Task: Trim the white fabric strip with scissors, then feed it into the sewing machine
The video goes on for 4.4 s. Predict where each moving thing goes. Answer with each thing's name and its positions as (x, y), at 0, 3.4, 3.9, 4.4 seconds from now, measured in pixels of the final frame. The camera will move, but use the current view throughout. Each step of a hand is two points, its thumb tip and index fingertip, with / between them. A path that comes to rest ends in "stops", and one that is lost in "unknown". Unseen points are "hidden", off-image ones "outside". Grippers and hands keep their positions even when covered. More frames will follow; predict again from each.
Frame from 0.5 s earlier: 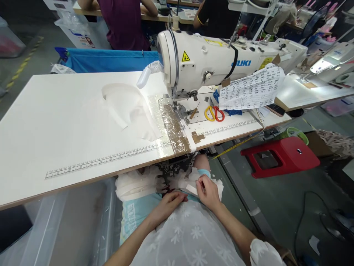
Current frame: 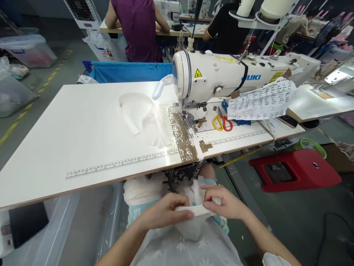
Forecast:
white fabric strip: (195, 212) (186, 147) (168, 159) (155, 186)
right hand: (204, 203)/(208, 208) (230, 142)/(229, 135) (226, 152)/(226, 144) (200, 187)/(196, 181)

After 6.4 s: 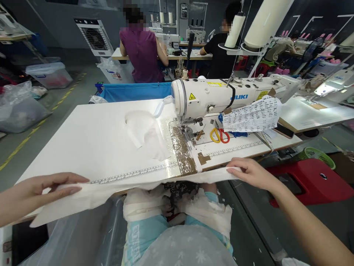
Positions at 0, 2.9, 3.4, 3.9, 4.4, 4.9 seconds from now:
white fabric strip: (149, 183) (186, 159) (175, 161) (158, 198) (155, 202) hidden
right hand: (228, 166)/(229, 170) (225, 155)/(223, 148) (224, 160)/(226, 150) (207, 191)/(203, 188) (204, 199)/(204, 203) (205, 199)/(199, 196)

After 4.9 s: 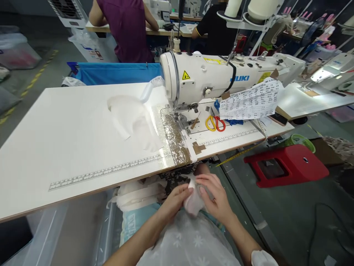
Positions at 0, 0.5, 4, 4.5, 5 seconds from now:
white fabric strip: (193, 198) (151, 181) (182, 151) (165, 158) (151, 187)
left hand: (197, 189)/(196, 196) (96, 190)/(97, 197) unknown
right hand: (200, 189)/(193, 185) (224, 157)/(223, 159) (223, 143)/(221, 136) (219, 150)/(222, 140) (200, 181)/(199, 178)

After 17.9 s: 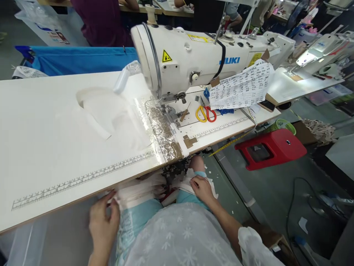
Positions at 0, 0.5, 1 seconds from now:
white fabric strip: (185, 183) (191, 197) (130, 178)
left hand: (117, 201)/(116, 193) (197, 188)/(194, 197) (66, 207)/(75, 204)
right hand: (191, 180)/(192, 185) (195, 184)/(188, 182) (222, 146)/(219, 147)

